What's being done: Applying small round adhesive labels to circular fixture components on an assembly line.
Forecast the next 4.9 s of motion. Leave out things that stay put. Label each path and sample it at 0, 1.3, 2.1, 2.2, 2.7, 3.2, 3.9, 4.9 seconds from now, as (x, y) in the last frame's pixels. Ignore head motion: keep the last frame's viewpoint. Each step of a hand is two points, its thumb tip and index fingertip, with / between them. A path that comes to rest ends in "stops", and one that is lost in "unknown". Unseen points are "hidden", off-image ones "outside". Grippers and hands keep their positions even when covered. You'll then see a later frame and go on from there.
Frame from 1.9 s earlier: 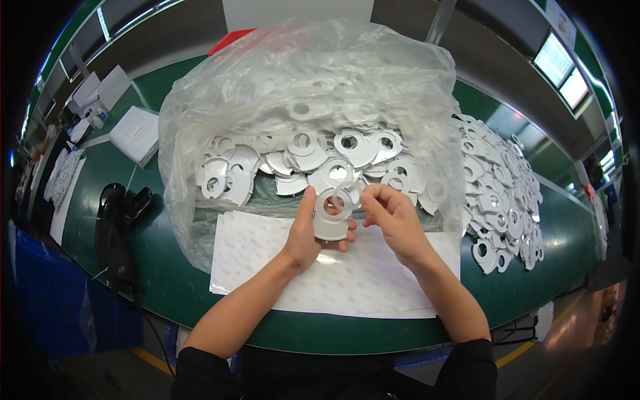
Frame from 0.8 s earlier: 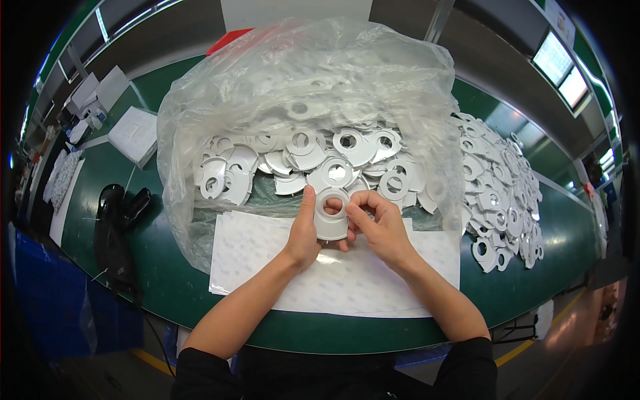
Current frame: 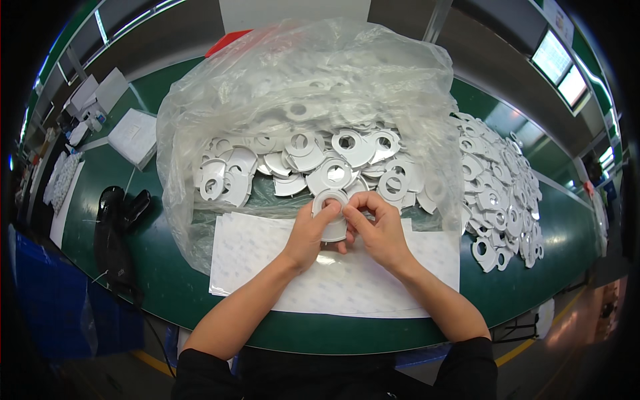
white plastic ring plate: (331, 216) (343, 225) (340, 225) (340, 225) (339, 223) (502, 164) hidden hidden
left hand: (329, 197)/(346, 211) (334, 202)/(358, 220) (312, 190)/(351, 219) (311, 189)/(352, 220) (315, 190)/(353, 217) (346, 202)/(359, 208) (368, 216)/(372, 226) (326, 174)/(334, 158)
right hand: (347, 211)/(347, 211) (356, 204)/(363, 216) (349, 226)/(371, 218) (355, 225)/(370, 218) (360, 206)/(369, 209) (499, 194)/(502, 189) (364, 129)/(403, 118) (375, 173)/(368, 171)

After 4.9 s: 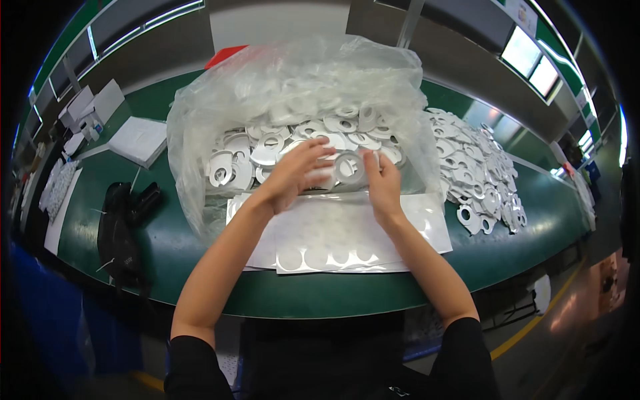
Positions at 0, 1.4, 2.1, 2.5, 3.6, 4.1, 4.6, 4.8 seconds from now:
white plastic ring plate: (349, 170) (317, 209) (329, 205) (329, 209) stops
left hand: (325, 154)/(328, 146) (296, 179)/(313, 195) (314, 182)/(335, 187) (306, 185)/(338, 197) (309, 184)/(345, 201) (309, 184)/(344, 203) (306, 185)/(341, 202) (310, 184)/(346, 204)
right hand: (364, 153)/(358, 154) (326, 269)/(325, 252) (323, 271)/(324, 260) (337, 272)/(338, 262) (345, 198)/(346, 204) (345, 199)/(346, 204) (345, 201)/(351, 193) (350, 197)/(347, 189)

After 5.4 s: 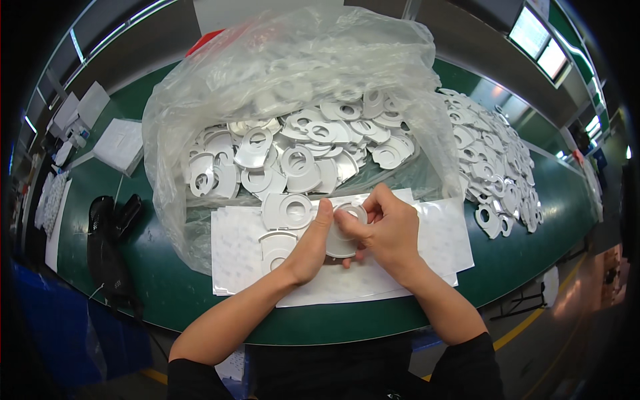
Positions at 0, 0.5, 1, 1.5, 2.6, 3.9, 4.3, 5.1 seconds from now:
white plastic ring plate: (344, 231) (337, 230) (497, 143) hidden hidden hidden hidden hidden
white plastic ring plate: (286, 211) (286, 211) (286, 211) (279, 200) (311, 202) (330, 218) stops
left hand: (321, 194)/(363, 226) (313, 190)/(352, 228) (274, 269)/(308, 233) (275, 263)/(282, 243) (284, 180)/(313, 191) (304, 191)/(343, 203) stops
right hand: (341, 215)/(367, 218) (356, 216)/(365, 212) (489, 148)/(474, 136) (323, 266)/(320, 246) (328, 266)/(326, 261) (349, 208)/(353, 204) (349, 208)/(353, 203) (346, 212)/(352, 207)

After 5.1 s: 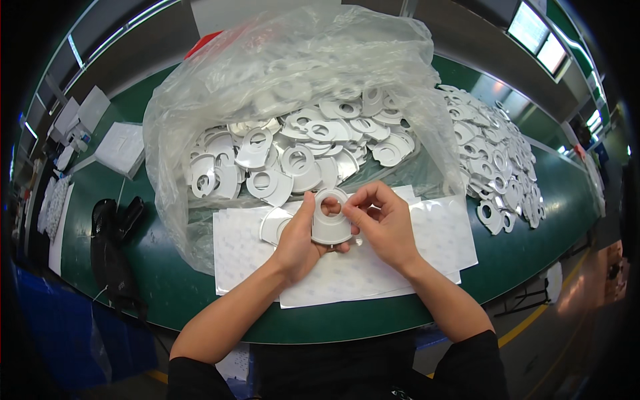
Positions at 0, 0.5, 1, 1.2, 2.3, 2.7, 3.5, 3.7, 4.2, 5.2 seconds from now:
white plastic ring plate: (331, 217) (325, 215) (335, 225) (340, 233) (468, 119) hidden hidden hidden hidden hidden
white plastic ring plate: (275, 228) (275, 228) (275, 228) (275, 228) (275, 228) (284, 237) (297, 200) (294, 198) (304, 204) (316, 218)
glossy white label sheet: (366, 255) (366, 255) (366, 255) (366, 255) (366, 255) (366, 255) (366, 255) (355, 255) stops
left hand: (305, 192)/(340, 203) (298, 191)/(334, 198) (308, 195)/(344, 205) (317, 200)/(347, 210) (293, 223)/(298, 195) (275, 246)/(287, 217) (268, 178)/(307, 178) (265, 178)/(303, 179) (278, 178)/(321, 183) (292, 187)/(336, 200)
right hand: (346, 210)/(353, 205) (349, 219)/(346, 203) (356, 206)/(351, 205) (349, 208)/(358, 217) (468, 143)/(459, 138) (328, 237)/(327, 220) (329, 244)/(333, 222) (328, 248)/(334, 234) (325, 263)/(333, 258) (334, 206)/(337, 209)

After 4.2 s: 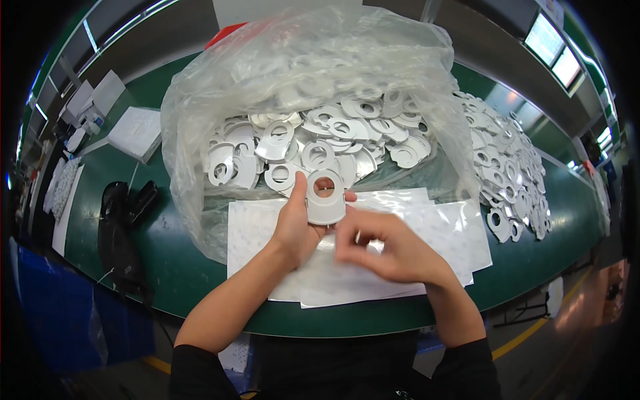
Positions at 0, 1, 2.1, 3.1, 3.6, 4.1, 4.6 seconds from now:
white plastic ring plate: (325, 198) (336, 212) (341, 215) (344, 225) (444, 126) hidden hidden
white plastic ring plate: (283, 177) (283, 177) (283, 177) (283, 177) (287, 179) (290, 180) (308, 183)
left hand: (297, 172)/(340, 180) (311, 181)/(353, 197) (310, 181)/(359, 206) (318, 179)/(357, 222) (316, 182)/(313, 168) (272, 191)/(280, 175) (300, 184)/(296, 177)
right hand: (341, 257)/(349, 253) (352, 203)/(354, 206) (362, 199)/(358, 194) (359, 209)/(368, 208) (459, 147)/(448, 146) (331, 268)/(326, 256) (322, 290)/(324, 281)

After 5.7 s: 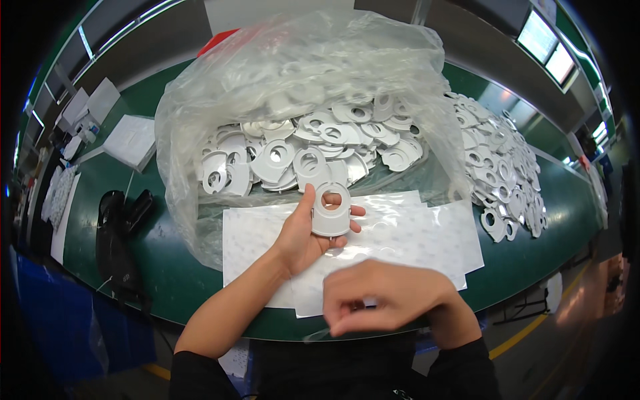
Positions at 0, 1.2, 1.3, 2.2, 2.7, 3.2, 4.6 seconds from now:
white plastic ring plate: (331, 210) (331, 215) (332, 215) (333, 216) (340, 225) (337, 224) hidden
left hand: (308, 183)/(349, 198) (307, 187)/(345, 208) (307, 187)/(345, 208) (308, 188)/(351, 206) (319, 193)/(360, 220) (313, 186)/(348, 221) (274, 169)/(271, 144)
right hand: (343, 324)/(343, 320) (349, 205)/(350, 211) (348, 205)/(349, 211) (354, 203)/(350, 196) (342, 203)/(359, 210) (356, 214)/(363, 212) (309, 252)/(313, 229)

